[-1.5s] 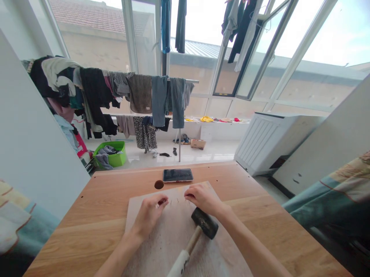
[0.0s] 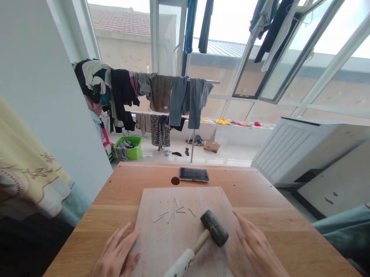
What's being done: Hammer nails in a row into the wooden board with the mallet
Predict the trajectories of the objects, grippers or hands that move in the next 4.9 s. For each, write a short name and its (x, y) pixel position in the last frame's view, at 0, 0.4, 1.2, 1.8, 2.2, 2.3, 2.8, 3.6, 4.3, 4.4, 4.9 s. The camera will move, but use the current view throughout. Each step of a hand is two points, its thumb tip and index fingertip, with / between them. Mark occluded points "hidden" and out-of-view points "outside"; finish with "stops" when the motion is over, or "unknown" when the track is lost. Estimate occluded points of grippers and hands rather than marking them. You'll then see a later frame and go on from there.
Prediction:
rubber mallet with white handle: (202, 240) (202, 240) (202, 240) (280, 249) (271, 247) (261, 246) (235, 241) (233, 238) (244, 226) stops
pale wooden board: (185, 237) (140, 235) (197, 237) stops
small metal nail: (191, 212) (191, 212) (191, 212) (191, 212) (191, 212) (191, 212) (191, 212) (218, 200) (225, 204) (224, 202) (221, 201)
left hand: (136, 254)/(139, 232) (82, 233)/(84, 222) (185, 226)/(188, 223) (202, 206)/(207, 205) (198, 208)/(204, 208) (192, 207)/(199, 207) (184, 203)/(188, 204) (217, 204)/(221, 202) (223, 204)/(227, 206) (221, 202)/(226, 203) (218, 202)/(222, 203)
right hand: (237, 230)/(232, 214) (194, 246)/(191, 223) (238, 262)/(228, 245) (277, 252)/(283, 239) (275, 260)/(277, 235) (271, 265)/(267, 236) (242, 260)/(234, 240) (234, 239)/(227, 234) (235, 211)/(237, 217) (232, 209)/(234, 213) (236, 205)/(232, 208)

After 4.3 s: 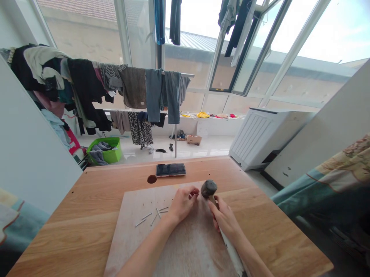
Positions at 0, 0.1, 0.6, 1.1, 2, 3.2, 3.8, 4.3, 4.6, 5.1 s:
rubber mallet with white handle: (216, 211) (215, 208) (215, 211) (212, 210) (211, 209) (209, 209) (203, 213) stops
small metal nail: hidden hidden hidden hidden (163, 210) (186, 191) stops
left hand: (197, 194)/(201, 195) (195, 193)/(200, 193) (192, 193)/(197, 193) (193, 194)/(198, 184) (169, 205)/(173, 198) (184, 196)/(189, 192) (182, 196)/(189, 190) (184, 196)/(189, 189) (182, 197)/(189, 190) (166, 210)/(170, 206)
right hand: (207, 199)/(209, 204) (204, 198)/(206, 201) (206, 193)/(204, 197) (206, 198)/(202, 199) (204, 198)/(204, 204) (203, 198)/(198, 199) (198, 203)/(192, 201) (202, 200)/(194, 195) (197, 203)/(191, 202) (199, 201)/(196, 207)

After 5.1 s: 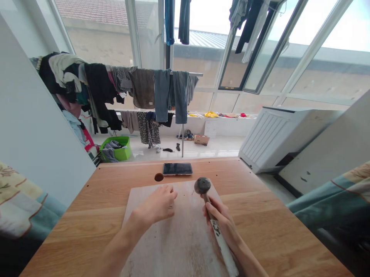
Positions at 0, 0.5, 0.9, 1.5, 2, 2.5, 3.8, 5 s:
rubber mallet with white handle: (211, 212) (210, 213) (211, 213) (201, 211) (198, 213) (199, 213) (200, 212) (194, 216)
small metal nail: hidden (178, 198) (184, 191) stops
left hand: (172, 208)/(176, 204) (171, 206)/(176, 209) (184, 191)/(186, 192) (182, 195)/(188, 187) (180, 196)/(188, 192) (184, 196)/(188, 191) (177, 192)/(179, 193) (167, 199)/(166, 199)
right hand: (205, 201)/(202, 207) (205, 202)/(200, 201) (205, 201)/(200, 204) (195, 198)/(191, 200) (192, 202)/(187, 203) (192, 203)/(187, 200) (194, 200)/(189, 199) (188, 205)/(182, 202)

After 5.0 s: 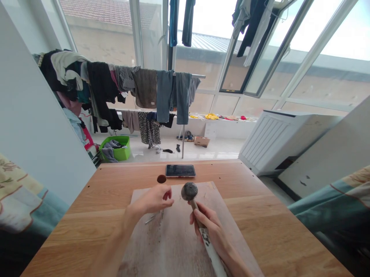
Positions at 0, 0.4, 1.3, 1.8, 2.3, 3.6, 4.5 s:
rubber mallet with white handle: (199, 219) (200, 218) (202, 218) (198, 217) (185, 218) (191, 218) (178, 220)
left hand: (171, 201)/(170, 201) (164, 211)/(166, 214) (173, 196)/(174, 197) (171, 199)/(175, 193) (170, 200)/(175, 193) (164, 198)/(165, 200) (163, 201)/(165, 200)
right hand: (194, 208)/(186, 205) (195, 207)/(188, 204) (196, 207)/(190, 204) (191, 205)/(185, 206) (180, 206)/(175, 207) (186, 205)/(181, 206) (171, 208)/(167, 209)

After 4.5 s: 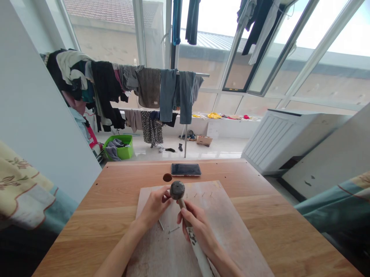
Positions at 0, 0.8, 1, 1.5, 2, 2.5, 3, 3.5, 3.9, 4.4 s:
rubber mallet with white handle: (187, 218) (195, 215) (194, 214) (191, 215) (189, 217) (183, 220) (181, 220) (184, 219) stops
small metal nail: (171, 197) (178, 199) stops
small metal nail: (174, 229) (178, 221) (179, 219) (168, 195) (169, 196) (167, 198) (167, 199) (172, 201) stops
small metal nail: (161, 225) (161, 225) (161, 225) (161, 225) (161, 225) (161, 225) (161, 225) (161, 225) (169, 217) (159, 197)
left hand: (170, 199)/(172, 198) (174, 237)/(180, 241) (169, 222)/(176, 226) (162, 198)/(170, 199) (168, 198)/(169, 189) (166, 198)/(170, 189) (165, 198)/(168, 198) (163, 214)/(162, 213) (153, 230)/(168, 224) (155, 202)/(161, 198)
right hand: (180, 206)/(175, 207) (190, 202)/(188, 208) (190, 201)/(186, 206) (188, 203)/(182, 200) (185, 204)/(179, 203) (177, 207)/(170, 206) (174, 209)/(169, 210) (178, 207)/(174, 209) (180, 206)/(177, 210) (182, 204)/(176, 203)

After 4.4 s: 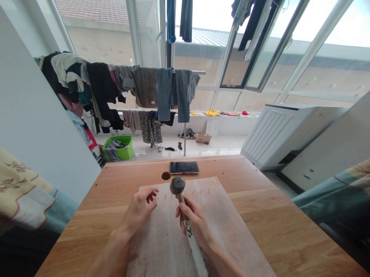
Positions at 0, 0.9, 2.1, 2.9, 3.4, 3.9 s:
rubber mallet with white handle: (185, 215) (185, 215) (170, 216) (217, 229) stops
pale wooden board: (191, 231) (191, 231) (191, 231) (191, 231) (191, 231) (273, 235)
small metal nail: (156, 195) (157, 197) (155, 199) (162, 199) stops
left hand: (154, 200)/(160, 196) (156, 194)/(159, 194) (156, 198)/(159, 191) (148, 212)/(150, 199) unknown
right hand: (179, 201)/(174, 200) (179, 202)/(173, 202) (161, 203)/(160, 207) (211, 228)/(209, 237) (260, 250)/(254, 234) (332, 241)/(325, 233)

